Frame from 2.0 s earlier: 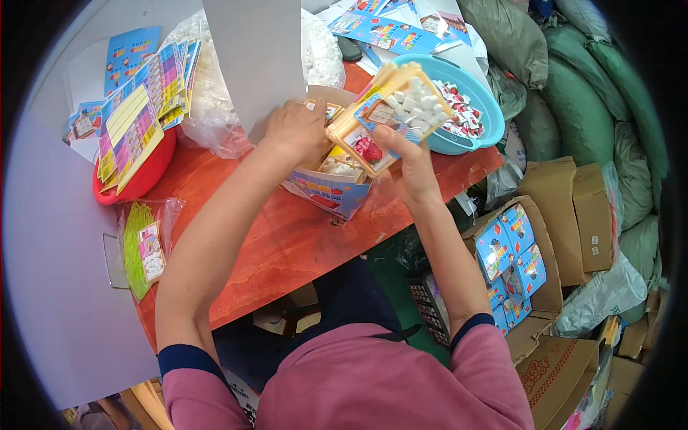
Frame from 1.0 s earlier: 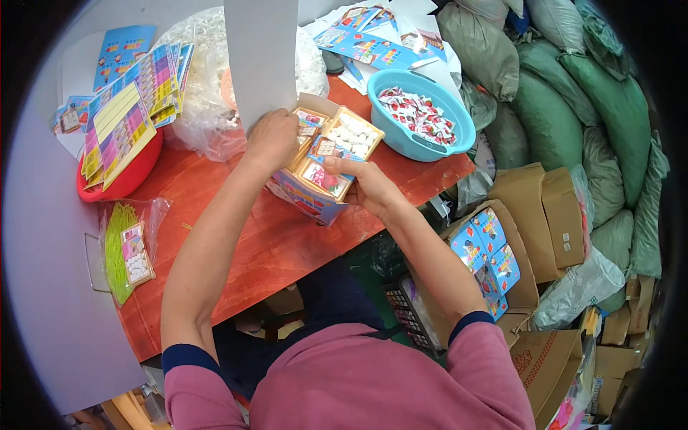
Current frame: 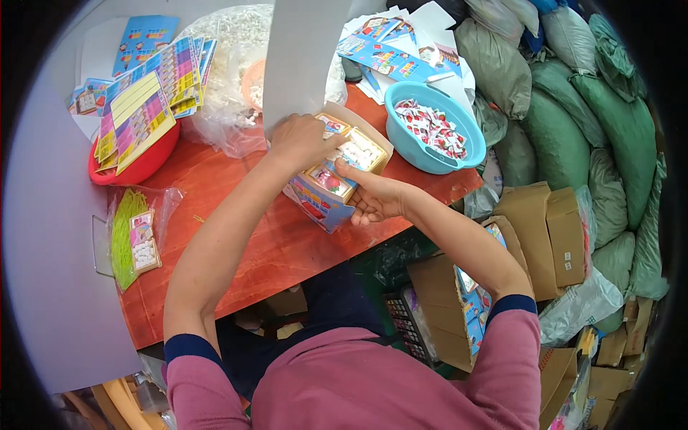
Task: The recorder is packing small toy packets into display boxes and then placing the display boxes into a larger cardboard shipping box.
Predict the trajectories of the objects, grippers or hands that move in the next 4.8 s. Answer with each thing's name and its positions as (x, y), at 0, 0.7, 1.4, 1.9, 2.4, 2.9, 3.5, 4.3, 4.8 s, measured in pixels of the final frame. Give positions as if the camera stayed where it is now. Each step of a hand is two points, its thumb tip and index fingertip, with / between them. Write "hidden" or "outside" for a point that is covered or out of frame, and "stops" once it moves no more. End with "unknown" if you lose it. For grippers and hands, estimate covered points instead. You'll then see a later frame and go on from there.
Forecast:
blue printed display box: (333, 172) (330, 172) (330, 172) (330, 172) (323, 175) (267, 210) stops
stack of yellow toy packets: (348, 166) (346, 168) (346, 168) (346, 168) (334, 174) (269, 216) stops
left hand: (331, 138)/(314, 139) (331, 156)/(317, 133) (321, 163)/(326, 134) (318, 143)/(309, 114) (291, 175)/(289, 159) (213, 212)/(215, 191) (234, 220)/(225, 185) (239, 223)/(229, 186) (250, 231)/(216, 187)
right hand: (338, 160)/(335, 208) (340, 177)/(348, 143) (331, 177)/(336, 139) (344, 153)/(346, 120) (365, 148)/(361, 143) (323, 159)/(307, 166) (312, 212)/(310, 182) (301, 216)/(303, 184) (266, 202)/(265, 171)

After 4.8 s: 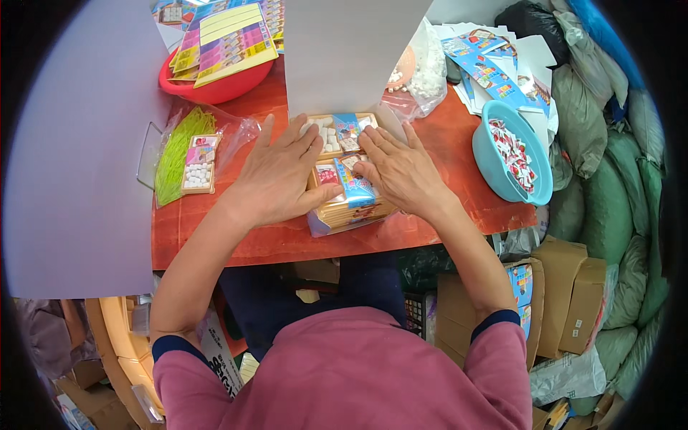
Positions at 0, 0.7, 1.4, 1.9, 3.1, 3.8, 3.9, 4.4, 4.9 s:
stack of yellow toy packets: (353, 182) (353, 182) (353, 182) (353, 182) (356, 184) (361, 186) (361, 180) (367, 164) (368, 158)
left hand: (336, 188)/(311, 133) (338, 191)/(300, 116) (332, 199)/(303, 125) (354, 196)/(342, 118) (371, 181)/(362, 134) (381, 179)/(365, 132) (390, 173)/(365, 127) (302, 168)/(301, 161) (309, 164)/(306, 159)
right hand: (358, 166)/(365, 136) (336, 153)/(338, 120) (339, 143)/(338, 114) (429, 154)/(418, 137) (385, 151)/(374, 133) (392, 160)/(385, 137) (391, 149)/(381, 129) (383, 132)/(382, 115) (353, 189)/(358, 186)

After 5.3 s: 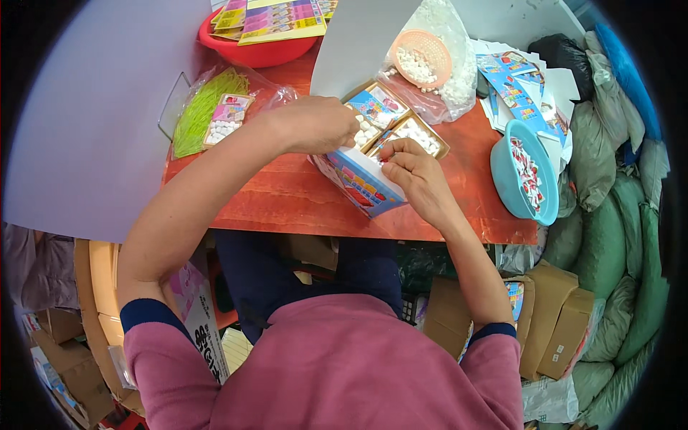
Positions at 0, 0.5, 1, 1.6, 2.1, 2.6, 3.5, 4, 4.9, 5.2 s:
blue printed display box: (376, 152) (382, 148) (376, 147) (368, 154) (363, 157) (372, 160) (372, 160) (369, 164) (376, 169) (371, 172)
stack of yellow toy packets: (407, 142) (410, 146) (403, 148) (375, 172) (367, 180) (367, 190) (366, 209) hidden hidden hidden
left hand: (351, 142)/(338, 138) (332, 159)/(343, 139) (368, 141)/(364, 114) (350, 149)/(357, 117) (372, 149)/(369, 117) (322, 107)/(356, 107) (342, 124)/(326, 104) (342, 139)/(329, 121) (320, 159)/(308, 134) (321, 159)/(311, 134)
right hand: (383, 167)/(386, 171) (384, 183)/(388, 170) (365, 195)/(373, 175) (406, 124)/(395, 107) (416, 74)/(401, 69) (341, 88)/(321, 96) (407, 124)/(395, 118) (392, 135)/(383, 120) (415, 135)/(407, 109) (406, 149)/(404, 112)

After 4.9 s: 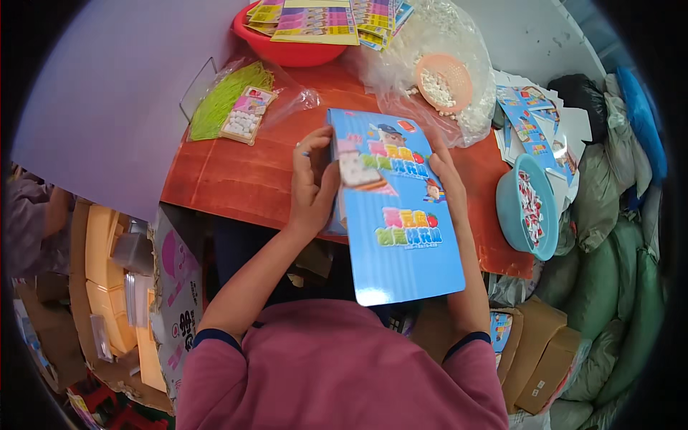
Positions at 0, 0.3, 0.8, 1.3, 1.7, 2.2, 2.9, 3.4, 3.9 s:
left hand: (335, 164)/(328, 138) (336, 165)/(330, 138) (348, 231)/(349, 158) (364, 235)/(359, 160) (351, 182)/(344, 133) (339, 198)/(350, 145) (348, 199)/(352, 149) (343, 206)/(348, 162) (340, 214)/(342, 178)
right hand: (430, 156)/(425, 129) (419, 168)/(422, 132) (426, 169)/(431, 144) (419, 230)/(432, 171) (436, 178)/(442, 142) (432, 192)/(445, 140) (426, 204)/(443, 149) (418, 208)/(438, 158) (413, 212)/(434, 169)

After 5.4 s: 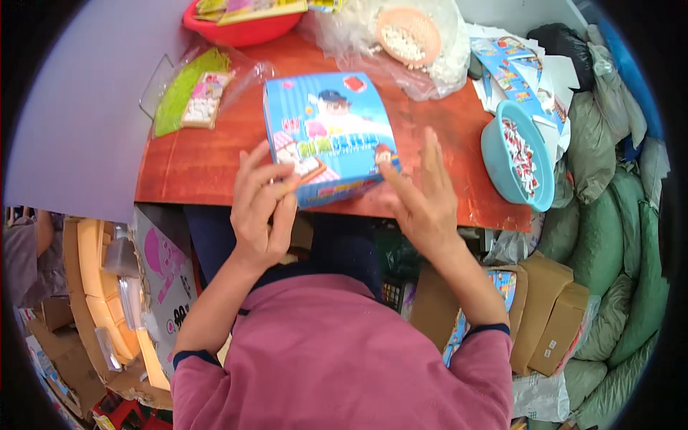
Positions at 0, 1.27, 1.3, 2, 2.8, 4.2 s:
blue printed display box: (331, 138) (316, 139) (317, 139) (321, 140) (334, 144) (338, 138)
left hand: (293, 192)/(290, 180) (280, 128)/(284, 100) (281, 128)/(285, 100) (295, 157)/(285, 128) (325, 165)/(303, 102) (324, 199)/(320, 145)
right hand: (387, 184)/(386, 156) (303, 100)/(300, 80) (304, 100)/(300, 80) (291, 127)/(282, 85) (322, 117)/(331, 73) (409, 155)/(390, 108)

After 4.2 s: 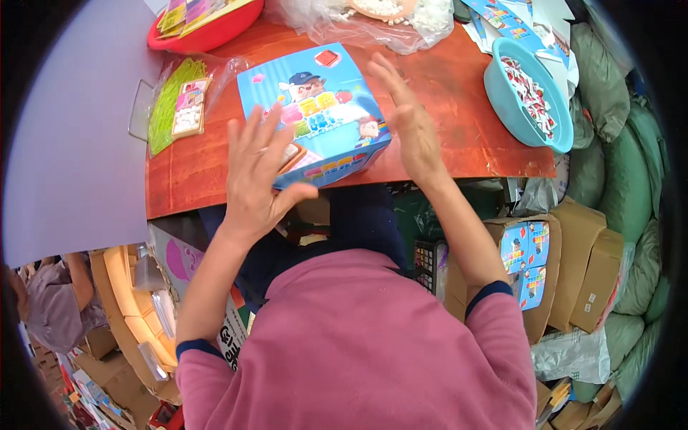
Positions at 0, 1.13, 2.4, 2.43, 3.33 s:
blue printed display box: (314, 116) (424, 167) (493, 304) (494, 305) (487, 296)
left hand: (314, 181)/(295, 128) (335, 193)/(331, 126) (430, 177)/(443, 148) stops
right hand: (388, 116)/(364, 72) (473, 236)/(463, 168) (493, 324)/(491, 317) (493, 323)/(492, 316) (483, 303)/(476, 304)

